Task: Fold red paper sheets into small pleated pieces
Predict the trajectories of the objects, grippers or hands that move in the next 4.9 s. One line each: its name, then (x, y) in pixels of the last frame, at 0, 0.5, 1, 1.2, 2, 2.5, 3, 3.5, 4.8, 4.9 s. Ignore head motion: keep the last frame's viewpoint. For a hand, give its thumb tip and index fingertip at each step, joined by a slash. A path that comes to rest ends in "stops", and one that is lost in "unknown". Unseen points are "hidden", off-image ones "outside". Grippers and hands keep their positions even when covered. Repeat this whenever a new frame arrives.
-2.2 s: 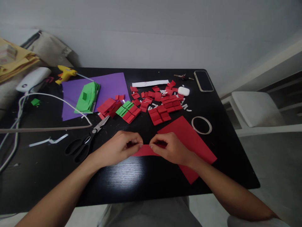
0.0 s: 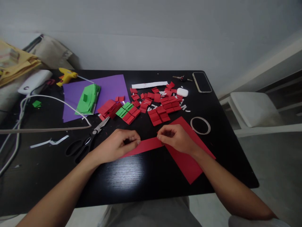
folded red paper strip: (145, 146) (143, 148) (143, 138) (143, 136) (145, 131) (136, 158) (143, 142) (143, 148) (146, 136) (146, 136)
left hand: (140, 141)/(138, 147) (142, 142)/(140, 147) (132, 136)/(129, 140) (130, 134)/(126, 139) (118, 129)/(117, 132) (145, 145)/(145, 150) (137, 138)/(134, 144) (147, 142)/(147, 144) (148, 144)/(147, 136) (148, 143)/(147, 135)
right hand: (157, 137)/(158, 139) (151, 140)/(152, 142) (158, 129)/(160, 132) (161, 127)/(162, 129) (164, 124)/(165, 127) (150, 144)/(150, 146) (161, 128)/(162, 132) (153, 136)/(155, 139) (151, 141)/(150, 128) (151, 142)/(150, 128)

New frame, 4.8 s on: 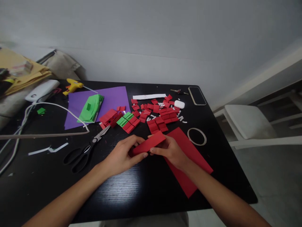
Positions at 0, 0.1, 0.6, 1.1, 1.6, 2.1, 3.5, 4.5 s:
folded red paper strip: (145, 146) (145, 146) (145, 144) (143, 154) (148, 155) (157, 143) (151, 155) (149, 149)
left hand: (146, 153)/(146, 145) (146, 153)/(146, 145) (146, 151)/(144, 143) (150, 152)/(143, 149) (151, 157)/(152, 154) (152, 160)/(145, 159) (148, 161)/(155, 160) (148, 151)/(149, 152)
right hand: (150, 151)/(149, 138) (150, 151)/(149, 137) (149, 149)/(150, 139) (148, 150)/(148, 141) (149, 144)/(150, 144) (164, 128)/(163, 128) (155, 139)/(154, 140) (155, 140)/(152, 145)

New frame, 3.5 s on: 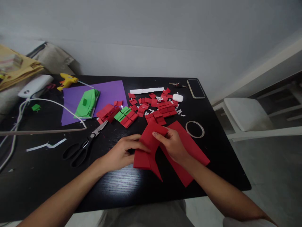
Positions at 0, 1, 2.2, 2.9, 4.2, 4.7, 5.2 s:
folded red paper strip: (149, 148) (147, 143) (145, 133) (144, 154) (148, 137) (144, 147) (144, 150)
left hand: (146, 154)/(153, 153) (146, 145)/(147, 145) (139, 139)/(143, 135) (135, 140)/(141, 138) (144, 143)/(139, 130) (139, 139)/(141, 134) (140, 141)/(144, 136)
right hand: (152, 132)/(152, 134) (152, 134)/(150, 138) (151, 136)/(152, 132) (153, 144)/(151, 139) (151, 136)/(150, 131) (146, 142)/(146, 143) (148, 140)/(146, 140)

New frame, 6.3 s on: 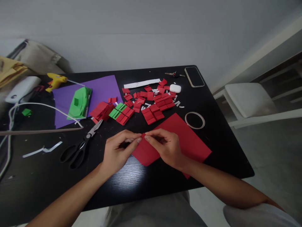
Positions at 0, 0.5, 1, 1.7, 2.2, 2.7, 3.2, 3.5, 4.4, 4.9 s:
folded red paper strip: (145, 151) (144, 152) (142, 150) (142, 152) (142, 152) (142, 150) (133, 140) (132, 139) stops
left hand: (139, 139)/(141, 137) (142, 139)/(141, 141) (140, 137)/(140, 141) (140, 137)/(139, 142) (139, 137)/(139, 142) (140, 137)/(140, 139) (124, 129)/(125, 131) (121, 129)/(123, 129) (119, 128)/(121, 128) (119, 127)/(120, 127)

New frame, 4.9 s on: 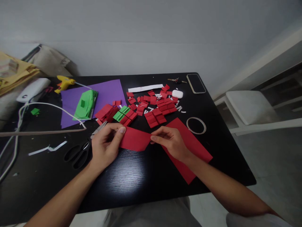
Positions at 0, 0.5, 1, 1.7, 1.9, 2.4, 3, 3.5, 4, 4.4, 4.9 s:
folded red paper strip: (134, 139) (135, 139) (136, 139) (135, 137) (135, 137) (135, 136) (136, 134) (140, 142) (142, 145) (141, 143) (140, 143)
large flat red paper sheet: (186, 148) (186, 148) (186, 148) (186, 148) (186, 148) (186, 148) (186, 148) (186, 148) (188, 140) stops
thin tape roll: (196, 125) (196, 125) (196, 125) (196, 125) (196, 125) (196, 125) (196, 125) (196, 125) (202, 121) stops
left hand: (123, 129)/(124, 129) (124, 128)/(124, 129) (125, 129)/(126, 130) (123, 127)/(125, 129) (124, 126)/(125, 128) (123, 125)/(124, 127) (122, 126)/(124, 119) (135, 147)/(139, 146) (140, 139)/(139, 140) (136, 135)/(136, 134) (136, 135)/(136, 133)
right hand: (150, 138)/(151, 137) (145, 140)/(148, 142) (149, 135)/(149, 136) (143, 143)/(148, 145) (143, 144)/(144, 144) (143, 144)/(144, 147) (147, 144)/(147, 147) (150, 143)/(154, 149) (146, 144)/(145, 139) (148, 141)/(147, 138) (147, 140)/(147, 137)

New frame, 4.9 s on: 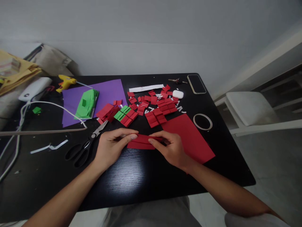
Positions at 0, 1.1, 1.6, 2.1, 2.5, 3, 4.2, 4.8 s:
folded red paper strip: (141, 142) (138, 140) (136, 140) (136, 139) (137, 137) (138, 138) (144, 165) (143, 161)
left hand: (136, 135)/(137, 132) (132, 135)/(135, 133) (131, 133)/(132, 131) (128, 130)/(129, 128) (129, 128)/(129, 128) (130, 127)/(129, 129) (143, 148)/(142, 152) (141, 144)/(140, 148)
right hand: (148, 139)/(148, 137) (147, 142)/(149, 137) (150, 137)/(152, 136) (151, 137)/(153, 136) (152, 133)/(154, 133) (150, 136)/(152, 136) (145, 150)/(146, 151) (147, 145)/(148, 146)

